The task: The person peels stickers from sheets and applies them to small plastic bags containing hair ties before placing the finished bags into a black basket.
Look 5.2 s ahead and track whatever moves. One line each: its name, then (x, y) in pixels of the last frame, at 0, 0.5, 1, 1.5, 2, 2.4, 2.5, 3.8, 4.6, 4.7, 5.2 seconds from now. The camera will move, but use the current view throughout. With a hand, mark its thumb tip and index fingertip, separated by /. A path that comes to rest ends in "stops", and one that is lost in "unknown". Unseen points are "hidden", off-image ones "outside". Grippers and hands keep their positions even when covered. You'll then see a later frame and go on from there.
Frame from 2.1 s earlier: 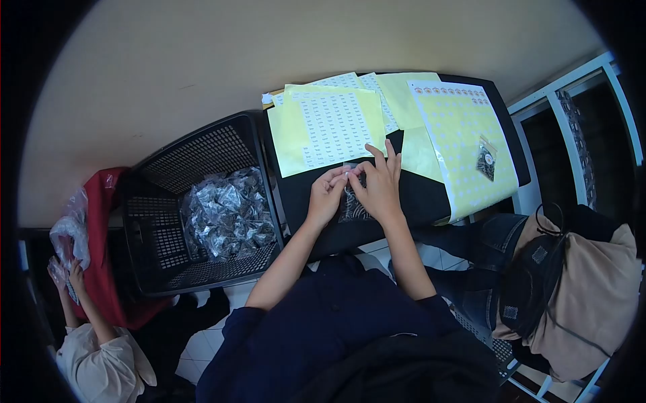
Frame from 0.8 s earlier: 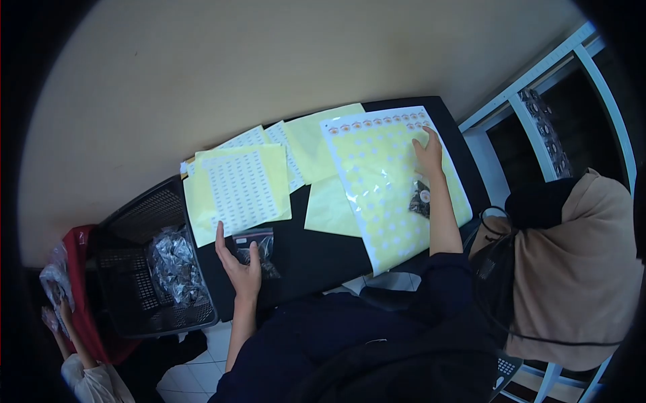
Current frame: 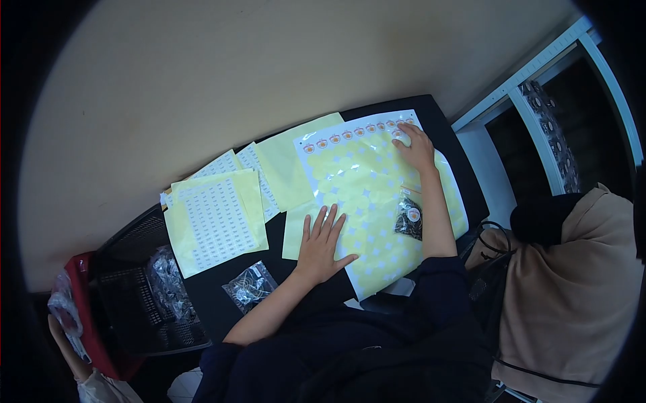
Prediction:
large sheet of round stickers: (376, 199) (375, 199) (371, 199) (372, 190) (362, 183) (361, 182) (361, 182) (363, 185) (375, 195) stops
round logo sticker: hidden hidden hidden (395, 130) (393, 128) (392, 128) (393, 128) (393, 122) (404, 123) (396, 133) (262, 277)
right hand: (396, 142)/(400, 126) (398, 138)/(399, 127) (407, 139)/(411, 127) (413, 137)/(412, 127) (394, 138)/(396, 126) (394, 136)/(393, 126) (394, 135)/(393, 126) (398, 124)/(398, 123) (404, 124)/(405, 121) (397, 137)/(399, 136) (264, 279)/(261, 278)

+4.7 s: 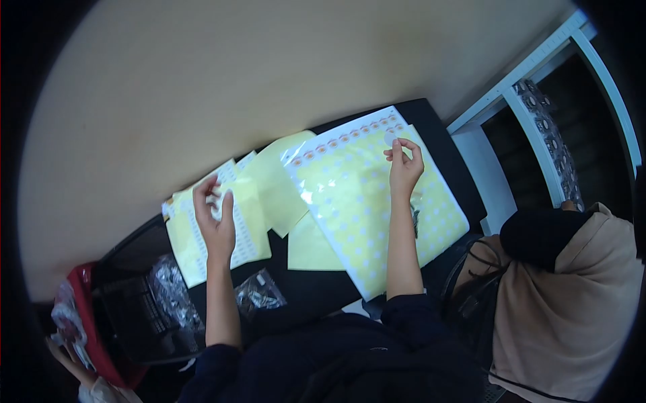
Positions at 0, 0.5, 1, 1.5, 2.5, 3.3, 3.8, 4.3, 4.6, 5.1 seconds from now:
small clear bag of hair ties: (259, 294) (252, 297) (220, 292) (216, 287) (214, 285) (283, 264) (372, 203) stops
small clear bag of hair ties: hidden hidden hidden hidden hidden hidden hidden hidden (191, 275) (168, 272)
round logo sticker: (392, 139) (262, 287) (206, 276) (215, 300) (212, 302) (280, 274) hidden hidden hidden hidden
left hand: (229, 195)/(216, 178) (249, 315)/(234, 292) (231, 306)/(225, 283) (229, 303)/(224, 281) (224, 302)/(223, 283) (245, 283)/(251, 269) (170, 311)/(166, 303) (186, 295)/(186, 297) (196, 279)/(187, 282) (173, 280)/(167, 280)
right hand: (393, 143)/(395, 142) (267, 286)/(264, 286) (211, 274)/(210, 268) (223, 305)/(220, 305) (221, 307)/(219, 304) (288, 283)/(289, 276) (371, 215)/(379, 204) (188, 349)/(178, 346) (177, 343)/(170, 339) (170, 322)/(163, 314)

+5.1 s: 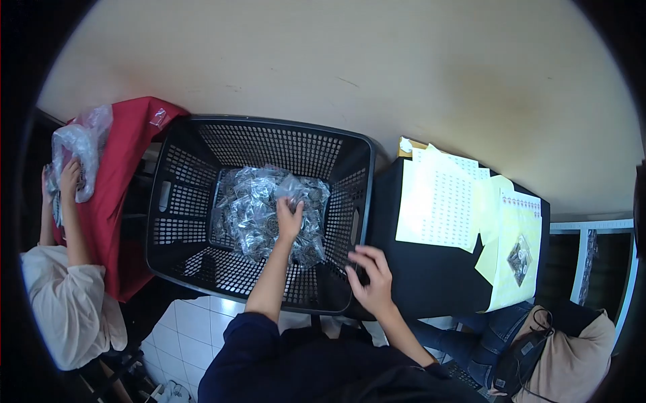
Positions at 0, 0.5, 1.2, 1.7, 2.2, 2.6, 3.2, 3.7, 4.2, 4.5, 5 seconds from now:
small clear bag of hair ties: (290, 191) (415, 274) (432, 287) (432, 287) (432, 287) (432, 287) (442, 281) (441, 281) (441, 283) (444, 287) (447, 265)
small white label: hidden hidden hidden (435, 229) (438, 229) (458, 250) (462, 272) (445, 267) (445, 268) (447, 273) hidden
left hand: (300, 205)/(288, 200) (423, 291)/(419, 273) (403, 233)/(391, 224) (429, 234)/(425, 219) (426, 232)/(426, 218) (421, 260)/(408, 239) (439, 279)/(436, 252) (440, 271)/(444, 265) (443, 271)/(446, 268) (443, 268)/(442, 271) (455, 260)/(455, 238)
right hand: (350, 269)/(353, 256) (444, 267)/(441, 261) (440, 246)/(452, 231) (436, 236)/(440, 223) (440, 231)/(444, 225) (457, 253)/(457, 251) (466, 275)/(463, 272) (450, 273)/(453, 270) (451, 271)/(453, 272) (455, 278)/(465, 277) (538, 243)/(544, 240)

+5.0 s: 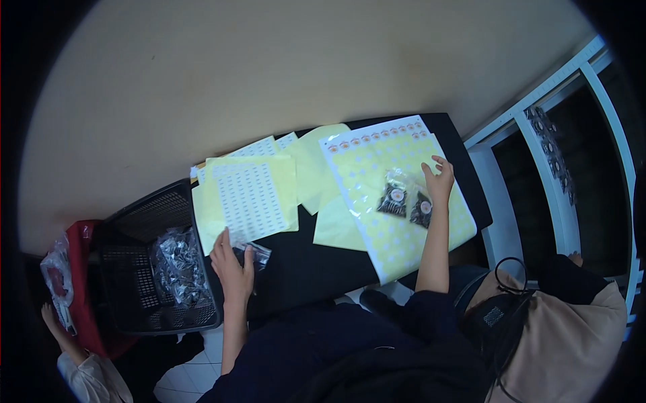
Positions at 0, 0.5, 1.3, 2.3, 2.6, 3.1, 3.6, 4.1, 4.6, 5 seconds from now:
small clear bag of hair ties: (252, 257) (252, 257) (252, 257) (252, 257) (252, 257) (252, 257) (252, 257) (252, 257) (245, 268) (248, 267)
round logo sticker: hidden hidden (416, 132) (416, 134) (416, 134) (413, 129) (400, 168) (268, 239) (259, 250) (253, 263)
left hand: (246, 249)/(225, 231) (390, 165)/(389, 148) (421, 144)/(418, 135) (418, 137)/(417, 135) (417, 136)/(415, 134) (415, 127)/(411, 127) (400, 178)/(377, 137) (239, 260)/(202, 250) (249, 304)/(246, 289) (235, 291)/(226, 277)
right hand: (424, 166)/(434, 158) (419, 137)/(431, 123) (423, 143)/(422, 133) (422, 139)/(421, 128) (422, 139)/(421, 129) (426, 130)/(432, 117) (421, 161)/(418, 165) (263, 251)/(267, 249) (259, 253)/(261, 251) (249, 267)/(255, 263)

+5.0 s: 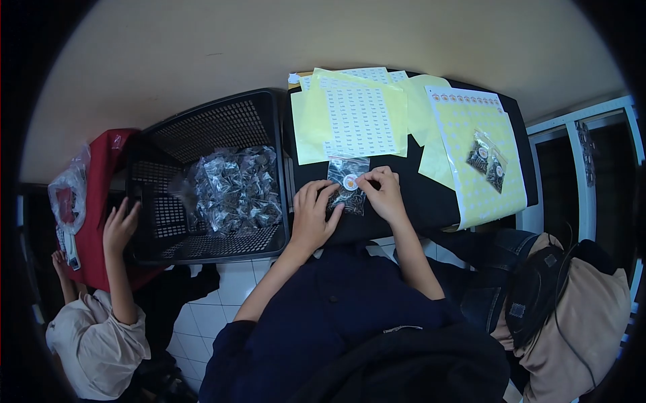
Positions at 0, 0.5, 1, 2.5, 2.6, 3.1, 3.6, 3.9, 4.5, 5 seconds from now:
small clear bag of hair ties: (347, 185) (347, 185) (370, 185) (427, 186) stops
small clear bag of hair ties: hidden hidden hidden (284, 172) (302, 176) (344, 194) (355, 210) stops
round logo sticker: (350, 182) (346, 186) hidden (428, 185) stops
left hand: (340, 206)/(336, 187) (340, 206)/(342, 186) (310, 203)/(296, 171) (282, 189)/(270, 160) (308, 196)/(296, 167) (321, 169)/(332, 170) (329, 189)/(338, 193) (306, 156)/(286, 146) (305, 153)/(296, 142) (326, 141)/(326, 132)
right hand: (356, 183)/(361, 180) (351, 187)/(358, 184) (367, 200)/(368, 188) (285, 157)/(285, 143) (299, 153)/(297, 150) (356, 166)/(350, 167) (369, 187)/(368, 184) (343, 173)/(348, 148) (340, 155)/(342, 139) (338, 140)/(339, 129)

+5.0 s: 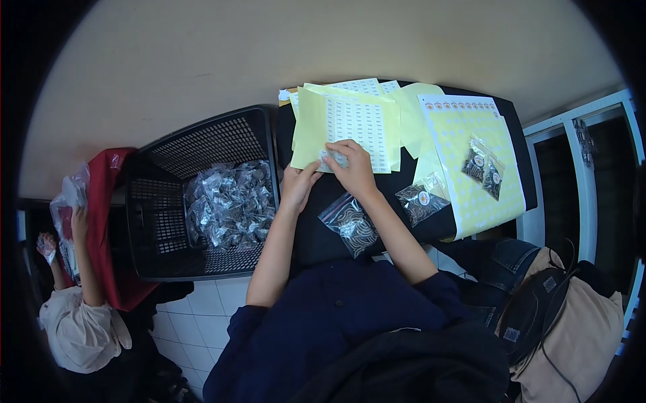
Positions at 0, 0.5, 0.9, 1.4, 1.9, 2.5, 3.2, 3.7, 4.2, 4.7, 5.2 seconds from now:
small clear bag of hair ties: (348, 224) (348, 224) (348, 224) (344, 212) (345, 213) (344, 215) (343, 217) (346, 219) (336, 209) (339, 202) (339, 202)
large sheet of round stickers: (471, 161) (471, 161) (471, 161) (471, 161) (471, 161) (471, 161) (471, 161) (471, 161) (471, 161) (455, 162) (453, 160)
small white label: (323, 154) (326, 151) (347, 182) (346, 202) (342, 200) (336, 201) (332, 200) (333, 203) hidden hidden hidden
left hand: (317, 160)/(317, 150) (316, 162)/(312, 150) (309, 204)/(283, 186) (338, 202)/(343, 196) (336, 201)/(345, 201) (335, 204)/(345, 200) (332, 202)/(344, 198) (332, 201)/(344, 199) (319, 198)/(331, 195) (454, 143)/(453, 117) unknown
right hand: (328, 158)/(330, 147) (329, 154)/(333, 152) (349, 215)/(352, 187) (358, 204)/(360, 202) (353, 203)/(357, 201) (345, 203)/(349, 201) (340, 203)/(347, 203) (347, 206)/(360, 200) (485, 153)/(492, 149) (491, 118)/(499, 111) (497, 123)/(503, 115)

